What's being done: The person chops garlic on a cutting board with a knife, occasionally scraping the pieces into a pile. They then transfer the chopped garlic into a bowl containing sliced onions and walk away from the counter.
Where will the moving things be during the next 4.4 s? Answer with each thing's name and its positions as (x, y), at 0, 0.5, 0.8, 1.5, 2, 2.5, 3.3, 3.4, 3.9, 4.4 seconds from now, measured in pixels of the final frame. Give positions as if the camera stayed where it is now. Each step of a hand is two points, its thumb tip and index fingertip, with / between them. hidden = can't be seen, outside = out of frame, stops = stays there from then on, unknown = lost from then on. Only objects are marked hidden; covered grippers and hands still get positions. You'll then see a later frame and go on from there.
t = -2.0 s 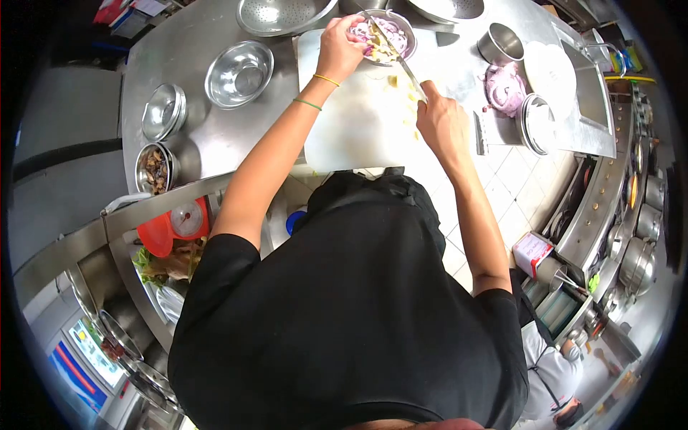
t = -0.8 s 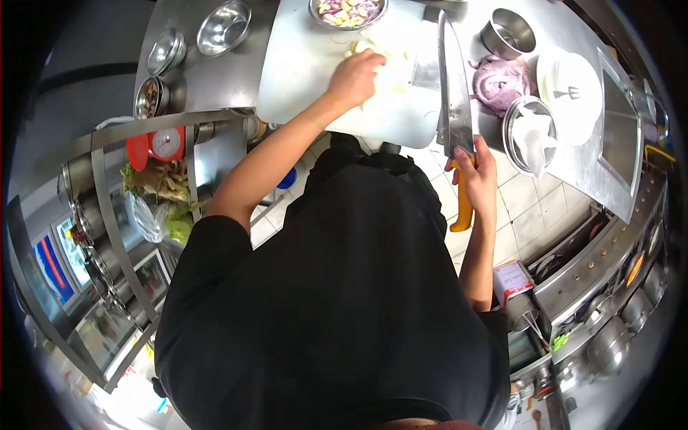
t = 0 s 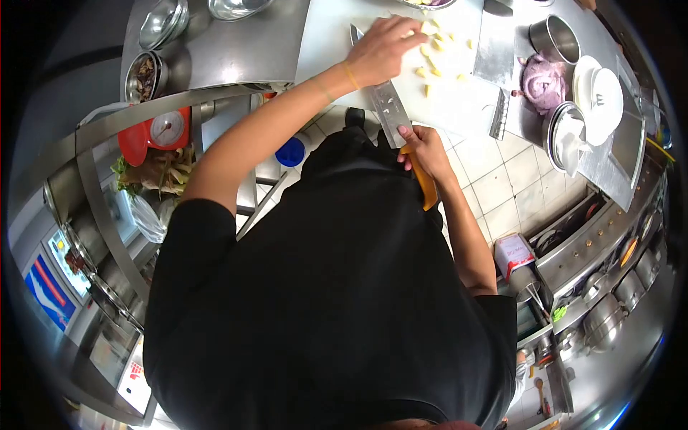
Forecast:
large knife with orange handle: (393, 118) (388, 114) (398, 117) (436, 96) (422, 107) (405, 115) (403, 117) (403, 118) (419, 106) (396, 110)
left hand: (403, 48)/(423, 40) (413, 68)/(436, 61) (398, 28)/(417, 17) (353, 80)/(358, 70) (364, 76)/(372, 54) (385, 22)/(410, 16) (422, 58)/(436, 54) (419, 66)/(433, 62) (363, 48)/(362, 38) (373, 44)/(383, 37)
right hand: (399, 121)/(400, 140) (396, 126)/(396, 143) (409, 122)/(410, 143) (446, 107)/(444, 130) (427, 117)/(433, 134) (412, 121)/(417, 142) (411, 120)/(417, 142) (412, 121)/(417, 143) (427, 117)/(437, 125) (405, 119)/(409, 136)

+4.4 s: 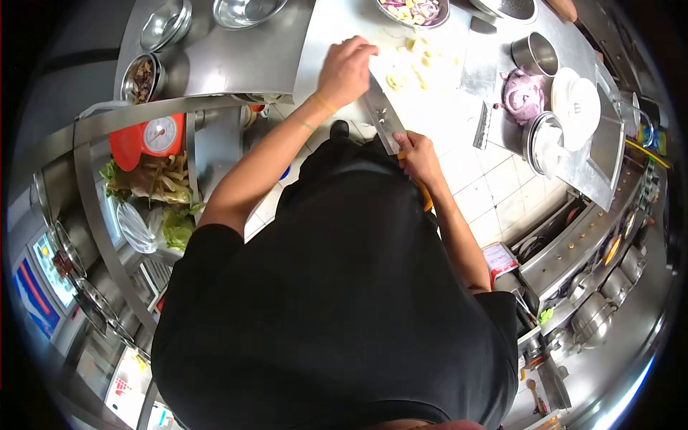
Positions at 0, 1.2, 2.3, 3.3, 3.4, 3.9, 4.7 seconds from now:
large knife with orange handle: (387, 123) (392, 126) (412, 115) (405, 121) (395, 123) (387, 124) (393, 117)
left hand: (370, 60)/(380, 54) (412, 65)/(429, 62) (380, 44)/(391, 38) (361, 77)/(367, 72) (352, 59)/(361, 55) (407, 67)/(426, 61) (426, 62)/(437, 55)
right hand: (395, 131)/(399, 147) (403, 133)/(404, 151) (419, 126)/(426, 136) (413, 129)/(414, 148) (405, 130)/(407, 150) (396, 131)/(398, 150) (401, 126)/(402, 145)

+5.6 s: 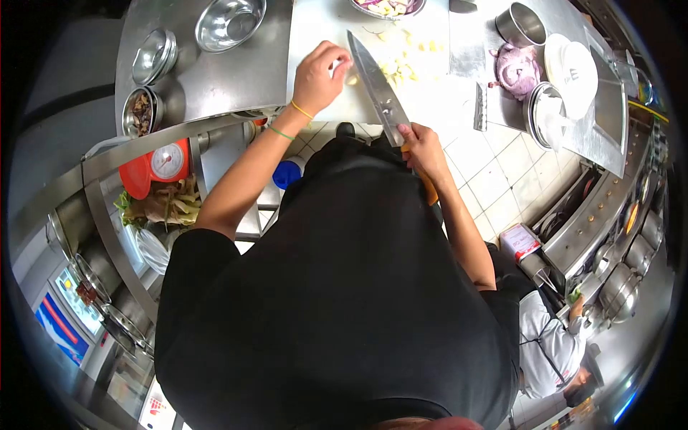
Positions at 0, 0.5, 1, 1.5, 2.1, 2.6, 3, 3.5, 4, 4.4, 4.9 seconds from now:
large knife with orange handle: (391, 114) (375, 118) (372, 118) (368, 114) (398, 106) (362, 116) (360, 118) (365, 120) (362, 125) (409, 114) (380, 119)
left hand: (351, 63)/(350, 58) (389, 60)/(400, 53) (388, 61)/(400, 52) (428, 46)/(449, 33) (330, 88)/(343, 68) (345, 46)/(361, 30) (363, 54)/(380, 38) (362, 54)/(382, 36) (429, 45)/(444, 47) (365, 62)/(363, 52) (348, 42)/(360, 31)
right hand: (400, 122)/(405, 139) (387, 125)/(391, 141) (384, 127)/(388, 142) (383, 125)/(390, 133) (405, 115)/(411, 129) (370, 123)/(380, 141) (370, 125)/(376, 135) (375, 121)/(373, 131) (373, 128)/(382, 132) (417, 120)/(421, 130) (389, 124)/(395, 142)

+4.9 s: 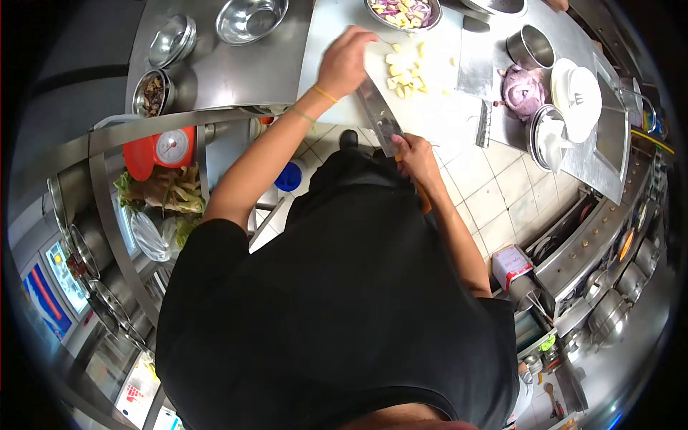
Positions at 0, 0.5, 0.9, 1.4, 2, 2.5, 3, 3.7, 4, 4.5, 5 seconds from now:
large knife with orange handle: (386, 127) (380, 129) (377, 131) (371, 133) (400, 121) (386, 122) (379, 123) (384, 123) (396, 117) (381, 121) (368, 124)
left hand: (364, 49)/(376, 39) (395, 70)/(413, 59) (378, 43)/(385, 33) (445, 58)/(461, 58) (419, 46)/(424, 41) (364, 50)/(370, 44) (402, 67)/(417, 55) (456, 94)/(466, 93) (417, 75)/(426, 70) (316, 45)/(319, 32) (390, 55)/(401, 40)
right hand: (394, 132)/(399, 150) (389, 138)/(393, 150) (389, 143)/(393, 155) (384, 141)/(391, 145) (408, 130)/(413, 136) (394, 130)/(399, 147) (386, 134)/(391, 146) (390, 127)/(393, 144) (402, 125)/(407, 134) (388, 128)/(390, 147) (377, 133)/(377, 150)

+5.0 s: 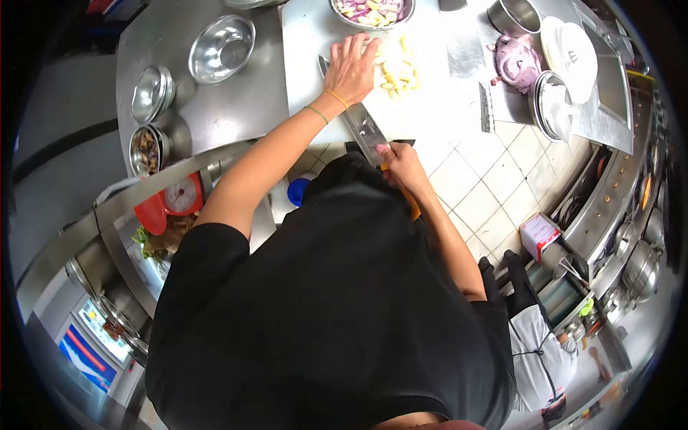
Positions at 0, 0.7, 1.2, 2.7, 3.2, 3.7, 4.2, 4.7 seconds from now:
large knife with orange handle: (368, 135) (366, 133) (365, 144) (393, 130) (379, 140) (363, 135) (359, 135) (394, 144)
left hand: (372, 59)/(379, 40) (427, 29)/(431, 9) (408, 58)/(417, 53) (357, 73)/(356, 64) (315, 82)/(319, 72) (383, 72)/(400, 67) (381, 74)/(401, 67) (303, 83)/(306, 63)
right hand: (379, 143)/(383, 159) (383, 142)/(391, 146) (383, 149)/(392, 151) (400, 139)/(407, 145) (382, 148)/(383, 167) (371, 146)/(374, 164) (368, 149)/(370, 163) (402, 148)/(401, 168)

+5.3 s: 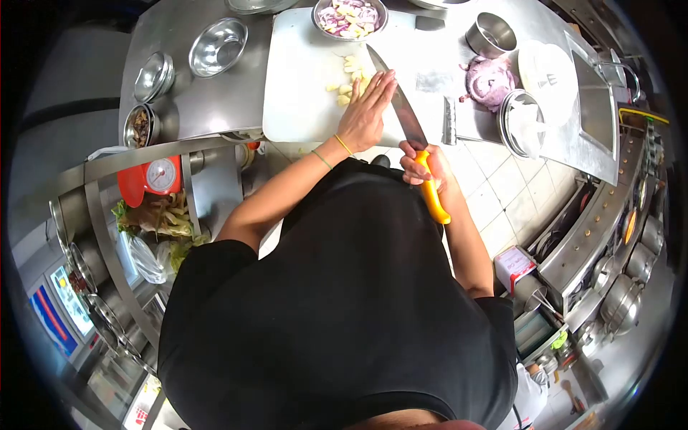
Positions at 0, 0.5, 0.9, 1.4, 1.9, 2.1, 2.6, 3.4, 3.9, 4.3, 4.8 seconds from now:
large knife with orange handle: (412, 129) (438, 128) (425, 132) (381, 120) (376, 111) (359, 96) (356, 99) (355, 117) (350, 116) (340, 121) (331, 112)
pile of garlic cloves: (353, 83) (364, 87) (371, 100) (347, 105) (348, 104) (348, 106) (348, 109) (343, 106) (336, 104) (334, 101) (340, 97)
left hand: (376, 109)/(389, 75) (361, 77)/(352, 48) (371, 93)/(382, 83) (333, 94)/(339, 82) (334, 91)/(334, 86) (333, 91)/(334, 86) (335, 101)/(336, 93) (324, 97)/(325, 90) (311, 88)/(315, 76) (310, 93)/(315, 85) (307, 95)/(313, 89)
right hand: (416, 139)/(417, 153) (439, 143)/(439, 150) (426, 147)/(428, 154) (394, 135)/(395, 133) (391, 122)/(392, 116) (373, 110)/(379, 106) (366, 111)/(371, 105) (365, 132)/(369, 128) (360, 133)/(362, 125) (346, 139)/(350, 131) (333, 127)/(339, 122)

